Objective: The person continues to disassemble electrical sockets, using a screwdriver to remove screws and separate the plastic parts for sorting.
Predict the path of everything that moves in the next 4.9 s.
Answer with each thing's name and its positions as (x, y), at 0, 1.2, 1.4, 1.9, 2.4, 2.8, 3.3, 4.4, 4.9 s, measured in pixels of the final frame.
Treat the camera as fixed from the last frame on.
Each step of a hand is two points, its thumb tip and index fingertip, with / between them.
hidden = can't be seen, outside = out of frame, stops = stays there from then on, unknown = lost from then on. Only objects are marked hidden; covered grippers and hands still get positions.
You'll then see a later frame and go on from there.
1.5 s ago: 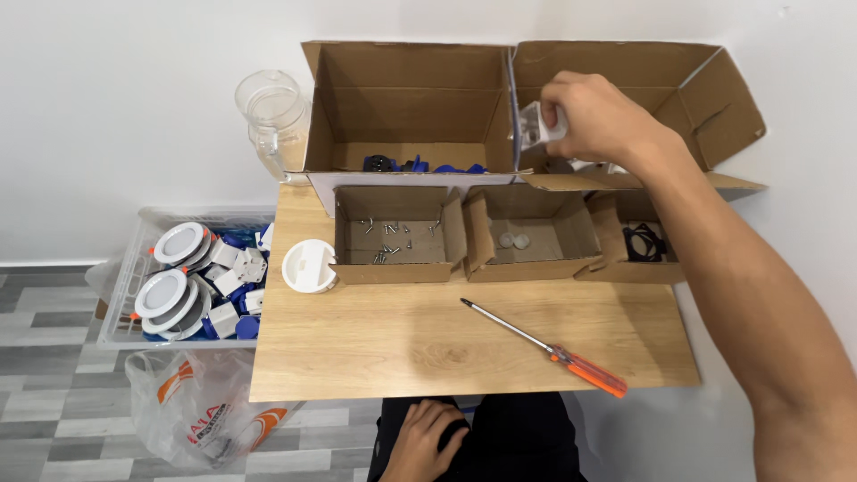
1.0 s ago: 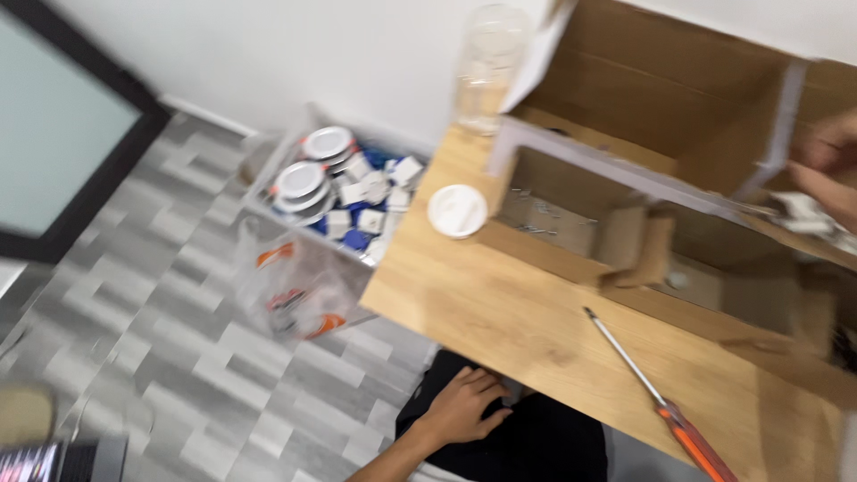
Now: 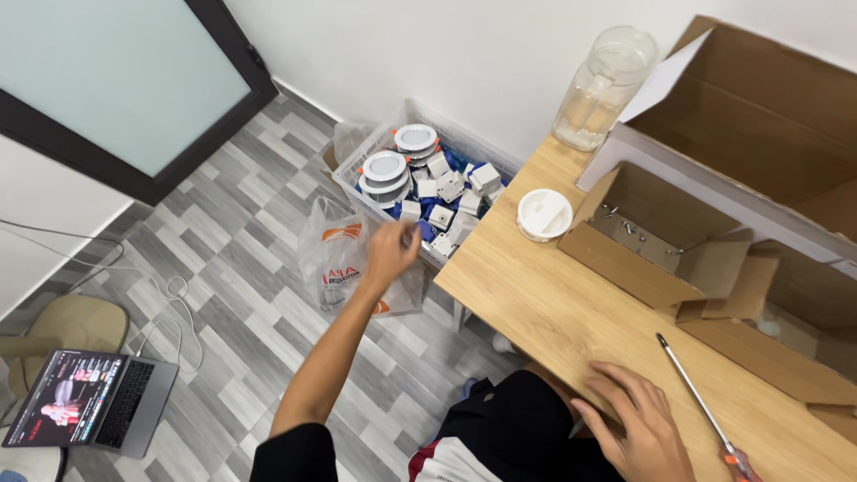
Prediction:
white and blue electrical socket: hidden (467, 174) (492, 182) (653, 417) (682, 420) (680, 413) (682, 413) (697, 431) (688, 428)
small white round plastic cap: hidden hidden hidden (642, 406) (669, 405) (667, 403) (671, 401) (698, 418) (724, 407)
left hand: (419, 232)/(419, 237) (468, 193)/(471, 157) (493, 209)/(496, 159) (614, 423)/(694, 405) (686, 424)/(719, 410) (690, 435)/(687, 403) (687, 440)/(657, 403) (689, 423)/(730, 419) (724, 419)/(734, 390)
right hand: (578, 407)/(584, 384) (591, 383)/(597, 377) (614, 397)/(623, 383) (623, 435)/(674, 374) (638, 431)/(704, 387) (651, 421)/(709, 393) (654, 421)/(710, 398) (659, 425)/(722, 408) (657, 428)/(722, 412)

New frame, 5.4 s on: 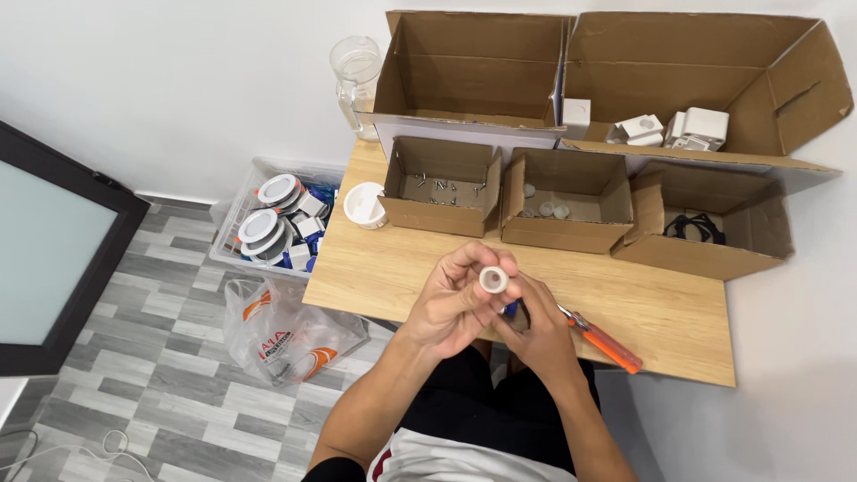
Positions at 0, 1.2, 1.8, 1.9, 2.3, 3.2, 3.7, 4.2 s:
white and blue electrical socket: (508, 307) hidden (491, 293) (491, 293) (491, 293) (498, 292) stops
small white round plastic cap: (493, 280) (506, 285) (571, 179) (610, 175) hidden hidden hidden hidden
orange-handled screwdriver: (569, 316) (569, 316) (569, 316) (569, 316) (569, 316) (643, 361) (627, 352) (631, 352)
left hand: (488, 286)/(494, 264) (520, 303)/(513, 274) (568, 189)/(565, 178) (568, 180)/(566, 173) (532, 263)/(531, 246) (521, 303)/(519, 275) stops
right hand: (486, 309)/(503, 276) (487, 303)/(504, 287) (490, 331)/(519, 284) (517, 339)/(546, 294) (594, 350)/(623, 312) (711, 371)/(713, 367) (689, 359)/(693, 360) (694, 354)/(696, 360)

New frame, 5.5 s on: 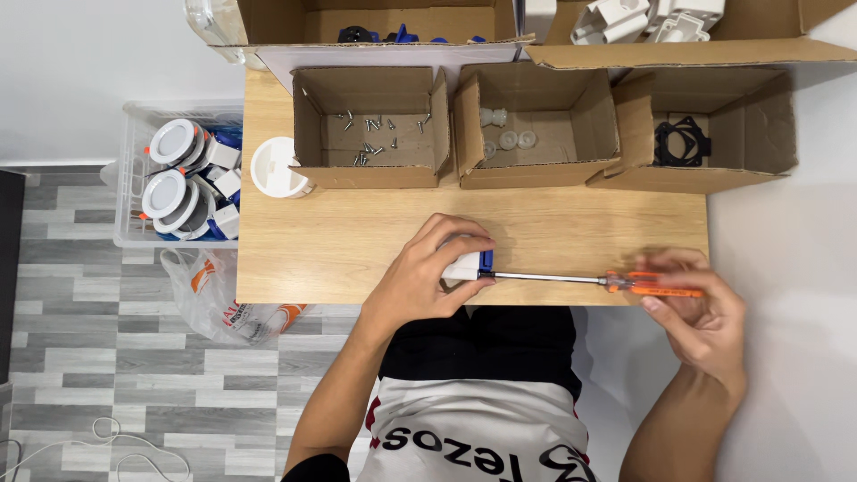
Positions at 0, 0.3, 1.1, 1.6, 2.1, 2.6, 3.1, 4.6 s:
right hand: (650, 301)/(657, 284) (669, 271)/(653, 277) (673, 287)/(655, 278) (650, 296)/(663, 284) (662, 286)/(638, 283) (649, 309)/(668, 285) (656, 297)/(655, 283) (658, 307)/(666, 292)

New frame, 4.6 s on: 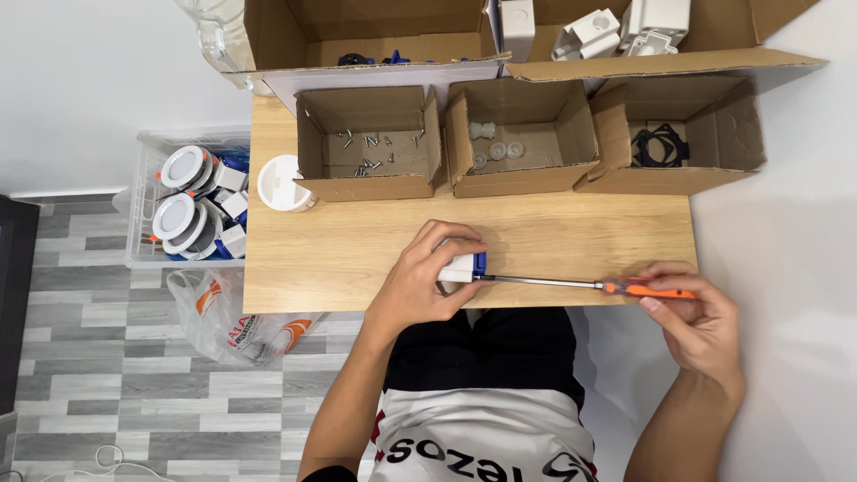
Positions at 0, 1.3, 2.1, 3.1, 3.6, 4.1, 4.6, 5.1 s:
orange-handled screwdriver: (599, 285) (619, 281) (622, 269) (618, 288) (610, 289) (609, 288) (604, 289) (598, 290)
left hand: (489, 279)/(484, 249) (440, 220)/(460, 217) (476, 264)/(468, 216) (495, 291)/(492, 259) (499, 297)/(495, 262) stops
right hand: (648, 304)/(654, 290) (662, 304)/(673, 296) (672, 298)/(676, 281) (687, 293)/(689, 289) (682, 292)/(679, 290) (682, 288)/(674, 289) (663, 290)/(667, 293) (664, 275)/(637, 286)

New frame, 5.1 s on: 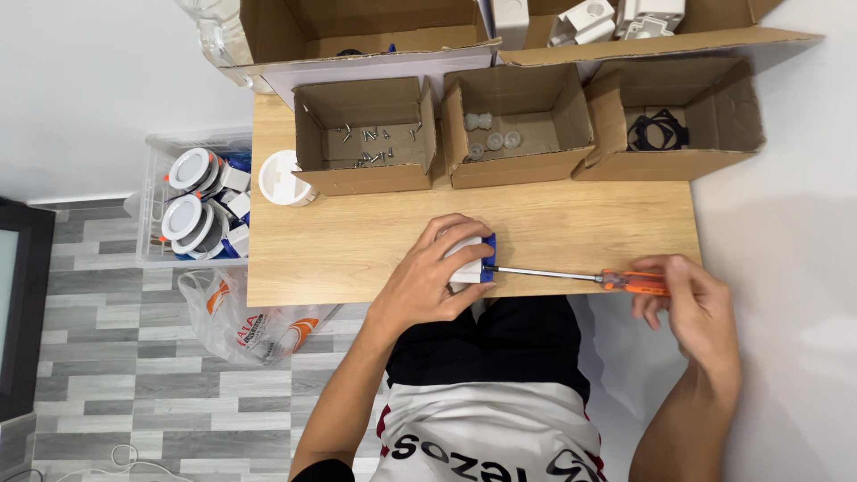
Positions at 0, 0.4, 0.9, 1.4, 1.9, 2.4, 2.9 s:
right hand: (664, 261)/(637, 273) (652, 279)/(654, 270) (653, 254)/(630, 269) (649, 290)/(673, 278) (649, 266)/(639, 273) (637, 285)/(648, 248) (645, 275)/(649, 262)

